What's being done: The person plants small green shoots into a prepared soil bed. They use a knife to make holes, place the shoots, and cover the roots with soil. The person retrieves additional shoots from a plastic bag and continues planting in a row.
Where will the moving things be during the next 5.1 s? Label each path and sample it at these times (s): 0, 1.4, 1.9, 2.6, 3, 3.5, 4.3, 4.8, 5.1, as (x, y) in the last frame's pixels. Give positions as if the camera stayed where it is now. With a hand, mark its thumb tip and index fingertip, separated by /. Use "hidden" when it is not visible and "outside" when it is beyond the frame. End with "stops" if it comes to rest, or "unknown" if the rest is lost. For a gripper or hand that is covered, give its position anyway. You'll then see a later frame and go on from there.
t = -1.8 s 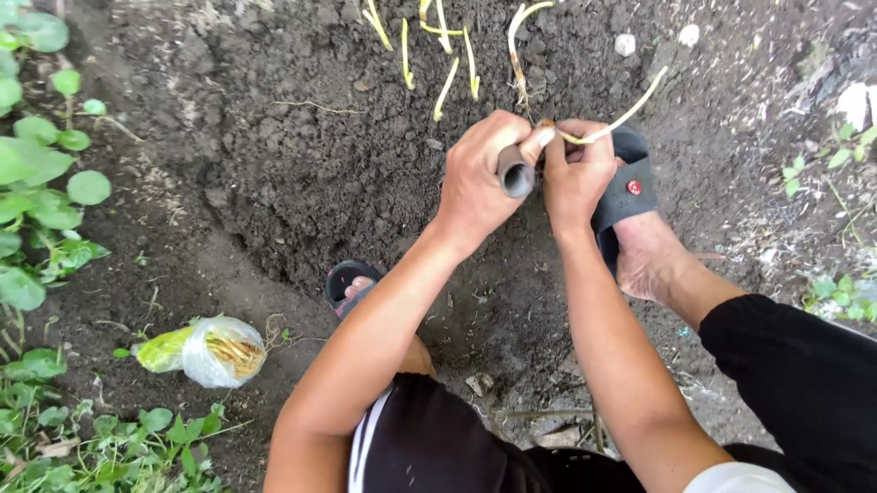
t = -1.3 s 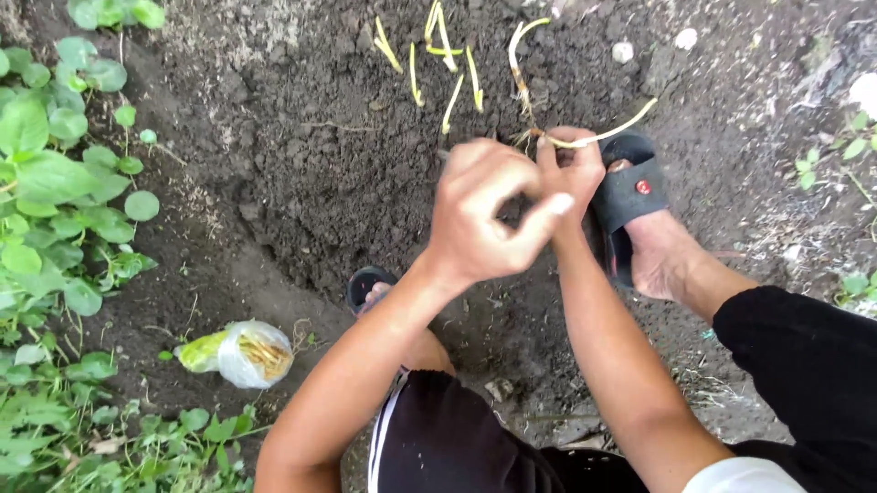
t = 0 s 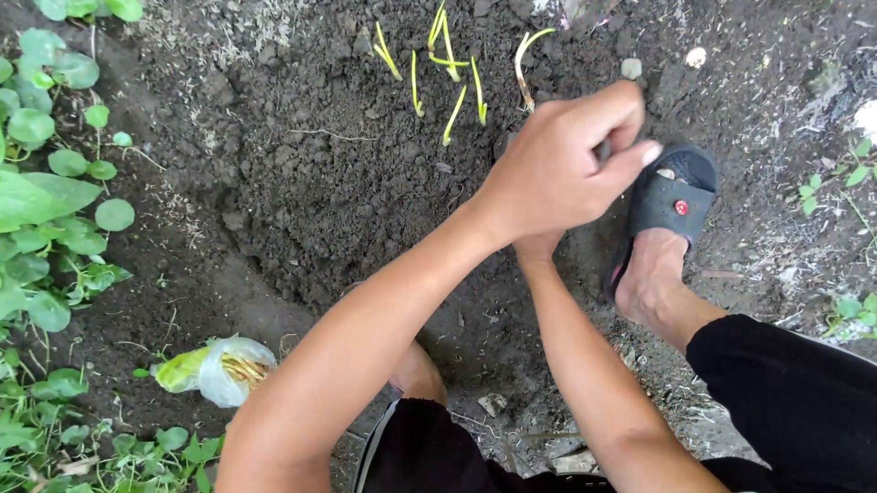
knife with tubular metal handle: (600, 151) (534, 238) (422, 251) (406, 231) (415, 226) (411, 228) (392, 252) (388, 256) (380, 260)
long single pale green shoot: hidden (513, 117) (514, 112) (520, 114) (523, 112) (523, 112) (511, 141) (505, 112) (505, 112)
left hand: (642, 150)/(596, 158) (605, 310)/(606, 318) (422, 335)/(410, 361) (429, 289)/(408, 318) (432, 288)/(408, 317) (424, 288)/(402, 314) (403, 327)/(382, 350) (397, 330)/(375, 355) (383, 335)/(361, 360)
right hand: (523, 164)/(530, 158) (494, 161)/(496, 152) (498, 148)/(499, 143) (502, 154)/(501, 145) (508, 166)/(511, 144) (517, 174)/(525, 145) (496, 166)/(497, 154) (510, 152)/(508, 136) (496, 147)/(507, 146)

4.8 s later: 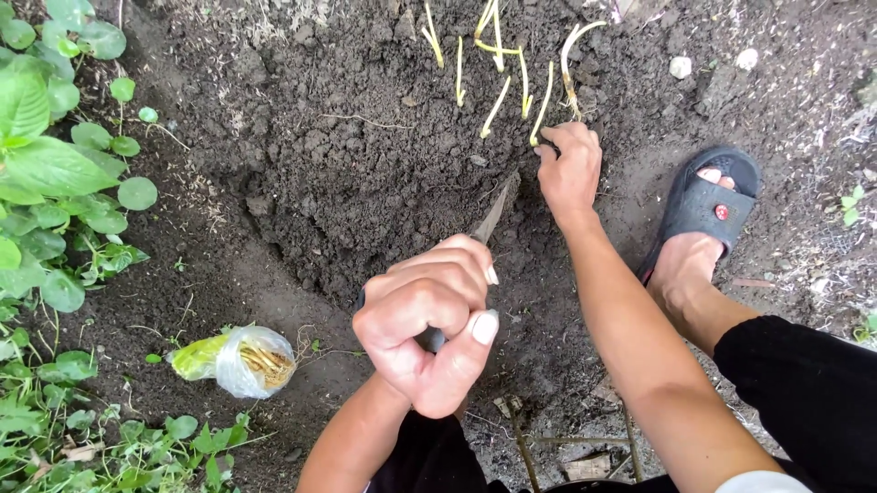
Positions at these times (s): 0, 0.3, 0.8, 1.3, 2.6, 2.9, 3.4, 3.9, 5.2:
knife with tubular metal handle: (478, 240) (473, 243) (433, 238) (450, 239) (514, 227) (522, 230) (597, 213) (571, 94) (361, 311)
forked pale shoot with brown bulb: (565, 63) (565, 63) (569, 65) (639, 55) (676, 123) (636, 132) (638, 182) (569, 198) (503, 149)
left hand: (492, 317)/(457, 345) (480, 322)/(444, 348) (431, 312)/(410, 342) (471, 302)/(451, 335) (533, 203)/(531, 238) (564, 189)/(568, 212) (722, 242)/(748, 238) (612, 47)/(585, 89) (398, 320)/(372, 348)
right hand: (545, 149)/(544, 134) (530, 144)/(542, 144) (578, 93)/(582, 80) (629, 89)/(631, 81) (638, 126)/(643, 127) (602, 158)/(606, 156) (592, 181)/(600, 175) (539, 197)/(540, 190) (503, 168)/(516, 154)

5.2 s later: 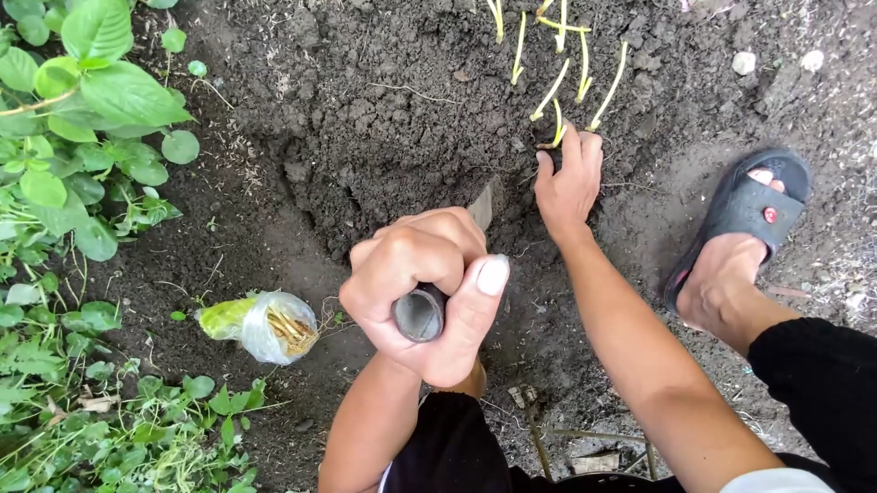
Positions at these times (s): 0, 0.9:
knife with tubular metal handle: (452, 253) (464, 237)
right hand: (543, 151)/(558, 138) (521, 162)/(543, 150)

